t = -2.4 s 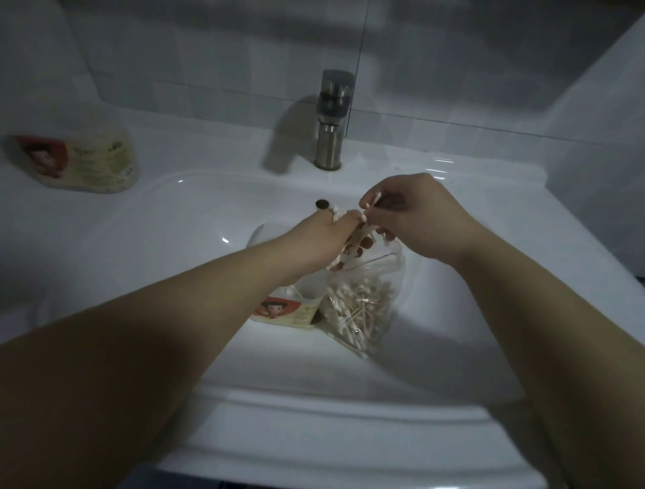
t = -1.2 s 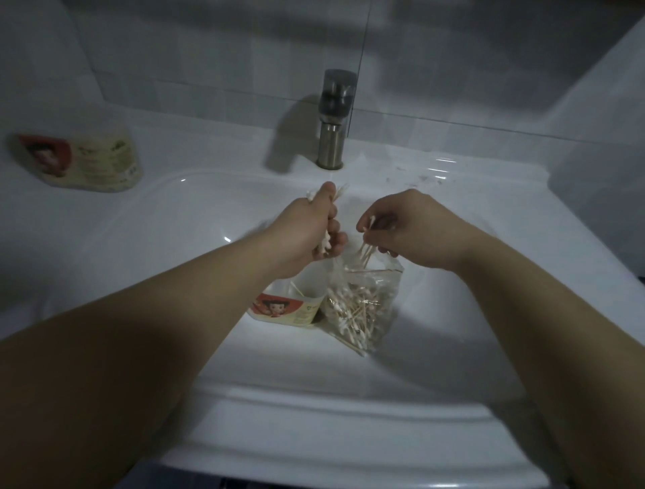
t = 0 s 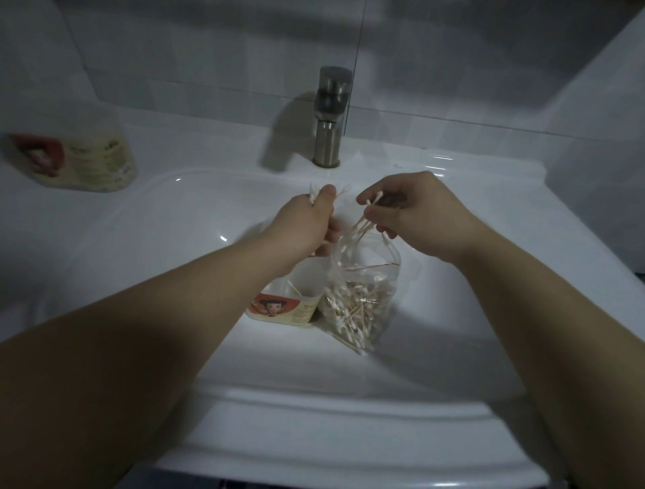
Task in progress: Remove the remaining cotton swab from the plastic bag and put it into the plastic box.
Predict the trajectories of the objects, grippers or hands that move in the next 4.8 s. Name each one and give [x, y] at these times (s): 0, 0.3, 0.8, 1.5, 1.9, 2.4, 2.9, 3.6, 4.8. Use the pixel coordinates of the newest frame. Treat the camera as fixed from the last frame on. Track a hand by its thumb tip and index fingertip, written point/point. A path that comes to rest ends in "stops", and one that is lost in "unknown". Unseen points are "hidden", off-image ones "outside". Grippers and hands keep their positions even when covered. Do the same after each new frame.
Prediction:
large bundle of cotton swabs: [321, 200] [330, 203] [328, 206] [322, 196] [328, 200] [344, 216] [342, 215] [335, 207] [338, 218]
small bunch of cotton swabs: [363, 222] [360, 221] [376, 198] [376, 212] [372, 216] [365, 205] hidden hidden hidden
left hand: [329, 181]/[338, 211] [345, 185]/[352, 218] [347, 190]/[349, 231] [334, 193]/[348, 207] [346, 200]/[354, 213] [361, 213]/[367, 238] [365, 217]/[367, 232] [353, 205]/[350, 225] [354, 217]/[352, 240]
right hand: [371, 208]/[362, 202] [369, 206]/[360, 198] [383, 187]/[379, 181] [382, 206]/[377, 201] [375, 208]/[371, 203] [372, 196]/[362, 192] [363, 202]/[344, 200] [364, 200]/[354, 210] [351, 261]/[363, 273]

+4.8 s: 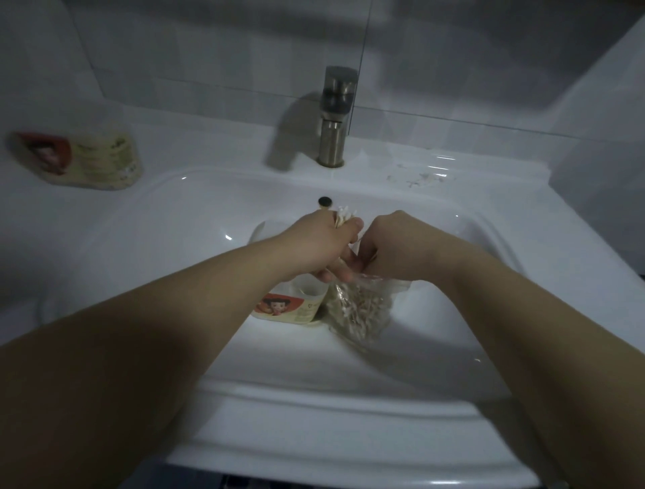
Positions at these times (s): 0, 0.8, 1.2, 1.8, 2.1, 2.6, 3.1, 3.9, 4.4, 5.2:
large bundle of cotton swabs: [343, 218] [333, 219] [333, 214] [327, 194] [322, 190] [341, 206] [331, 200] [324, 197] stops
small bunch of cotton swabs: hidden [367, 248] [374, 225] [384, 202] [383, 205] [374, 206] [392, 201] [382, 230] [369, 242] [378, 236]
left hand: [359, 217]/[356, 240] [346, 221]/[342, 242] [344, 216]/[347, 232] [346, 184]/[356, 199] [341, 179]/[353, 192] [356, 199]/[365, 222] [355, 182]/[357, 222] [347, 188]/[330, 214] [345, 181]/[336, 213] [363, 216]/[325, 206]
right hand: [355, 260]/[367, 273] [362, 252]/[359, 257] [376, 217]/[378, 231] [391, 188]/[385, 189] [390, 196]/[384, 198] [379, 202]/[371, 203] [401, 196]/[392, 198] [385, 226]/[372, 228] [358, 232]/[360, 239] [366, 219]/[368, 231]

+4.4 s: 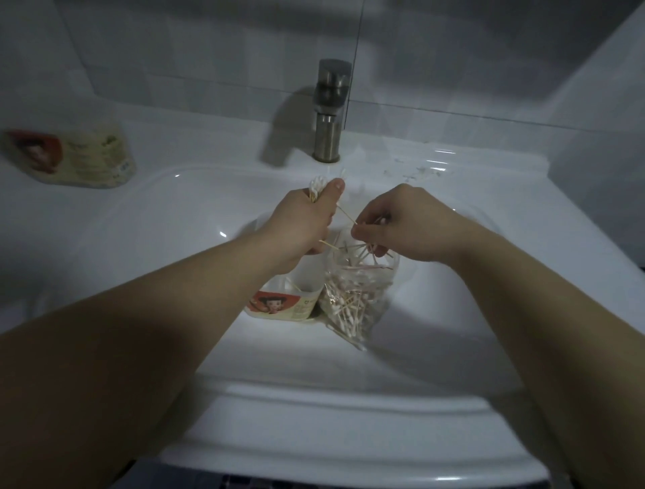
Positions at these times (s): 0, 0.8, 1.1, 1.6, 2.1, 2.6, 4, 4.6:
large bundle of cotton swabs: [316, 193] [315, 192] [331, 205] [340, 218] [341, 226] [335, 216] [309, 180] [348, 206]
small bunch of cotton swabs: [365, 237] [374, 231] [366, 227] [382, 220] [377, 226] [369, 234] [366, 225] [378, 209]
left hand: [340, 175]/[332, 209] [359, 211]/[320, 201] [355, 231]/[340, 218] [352, 256]/[352, 243] [347, 262]/[346, 249] [350, 244]/[356, 233] [330, 167]/[331, 197] [375, 224]/[379, 221]
right hand: [354, 227]/[356, 234] [362, 214]/[364, 227] [360, 210]/[361, 224] [376, 199]/[377, 212] [371, 209]/[373, 221] [361, 222]/[362, 232] [364, 219]/[362, 216] [372, 202]/[366, 203]

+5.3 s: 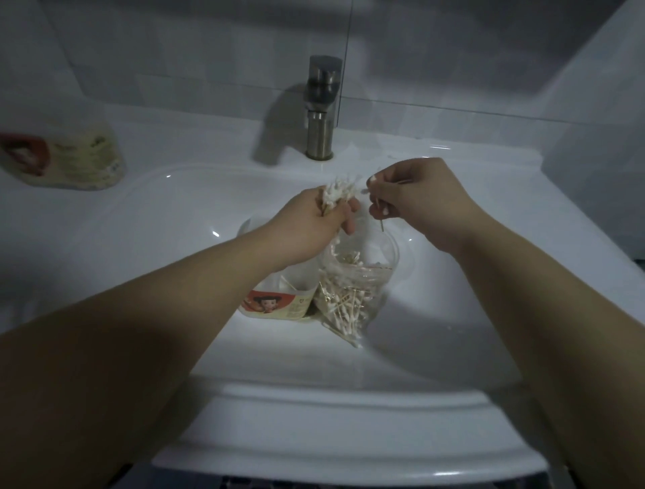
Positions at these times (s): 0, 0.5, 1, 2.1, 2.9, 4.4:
large bundle of cotton swabs: [336, 198] [336, 195] [326, 194] [303, 180] [319, 192] [300, 192]
small bunch of cotton swabs: [377, 200] [364, 191] [372, 197] [345, 197] hidden hidden
left hand: [344, 202]/[357, 219] [363, 195]/[356, 215] [336, 211]/[353, 208] [336, 181]/[335, 187] [343, 187]/[356, 195] [326, 181]/[324, 196]
right hand: [377, 183]/[374, 196] [363, 178]/[357, 178] [371, 185]/[359, 183] [348, 208]/[346, 217] [322, 260]/[322, 157] [344, 202]/[336, 191]

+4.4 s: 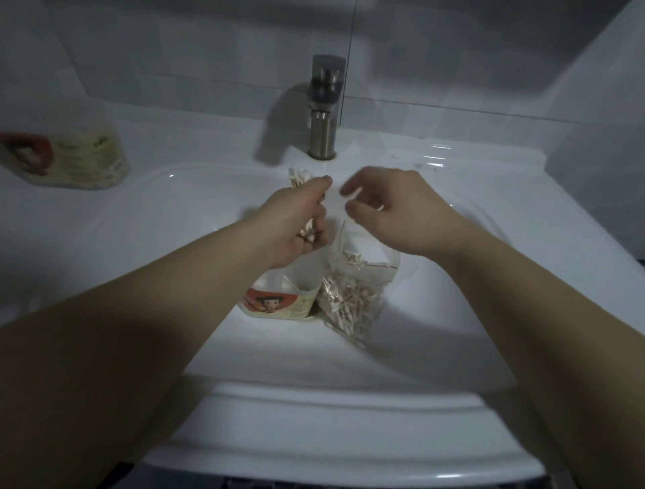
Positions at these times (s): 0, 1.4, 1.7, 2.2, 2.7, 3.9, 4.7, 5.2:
large bundle of cotton swabs: [303, 192] [324, 214] [327, 212] [319, 204] [318, 206] [318, 193] [316, 193] [322, 191]
clear plastic bag of swabs: [357, 290] [356, 295] [356, 287] [354, 276] stops
small bunch of cotton swabs: hidden hidden [356, 243] [363, 221] [372, 211] [376, 185] [378, 189] [364, 206]
left hand: [329, 181]/[327, 196] [351, 188]/[346, 216] [351, 211]/[345, 237] [340, 201]/[338, 222] [335, 210]/[339, 225] [361, 194]/[342, 203] [328, 206]/[341, 208] [350, 195]/[347, 209]
right hand: [347, 202]/[339, 190] [356, 249]/[363, 258] [358, 248]/[354, 253] [362, 215]/[368, 223] [372, 201]/[369, 210] [379, 170]/[375, 175] [391, 175]/[387, 182] [362, 194]/[362, 204]

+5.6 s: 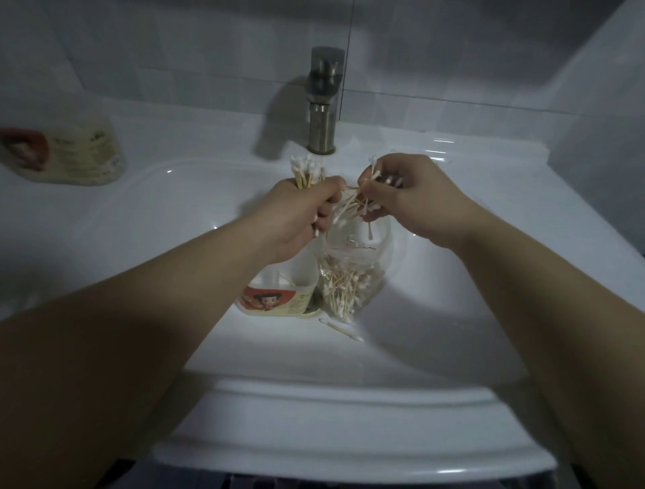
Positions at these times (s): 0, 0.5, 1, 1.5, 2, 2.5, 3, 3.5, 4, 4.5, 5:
large bundle of cotton swabs: [306, 176] [314, 188] [302, 178] [297, 174] [282, 171] [272, 166] [326, 187] [331, 196] [330, 196] [317, 185] [295, 174]
small bunch of cotton swabs: [364, 198] [362, 199] [363, 199] [360, 203] [364, 207] [362, 212] [369, 198] [369, 196] [372, 182] [370, 188] [359, 200]
left hand: [340, 184]/[338, 190] [350, 183]/[337, 204] [337, 179]/[332, 190] [333, 181]/[328, 185] [309, 173]/[309, 169] [300, 182]/[309, 177] [358, 193]/[345, 208] [354, 201]/[353, 218] [357, 209]/[352, 210] [340, 177]/[340, 199] [331, 182]/[328, 185]
right hand: [365, 182]/[364, 191] [364, 181]/[362, 190] [362, 185]/[363, 195] [355, 187]/[358, 197] [363, 193]/[360, 198] [360, 199]/[360, 205] [363, 186]/[362, 195] [370, 186]/[372, 194] [377, 168]/[371, 171] [378, 175]/[374, 180] [357, 195]/[361, 205]

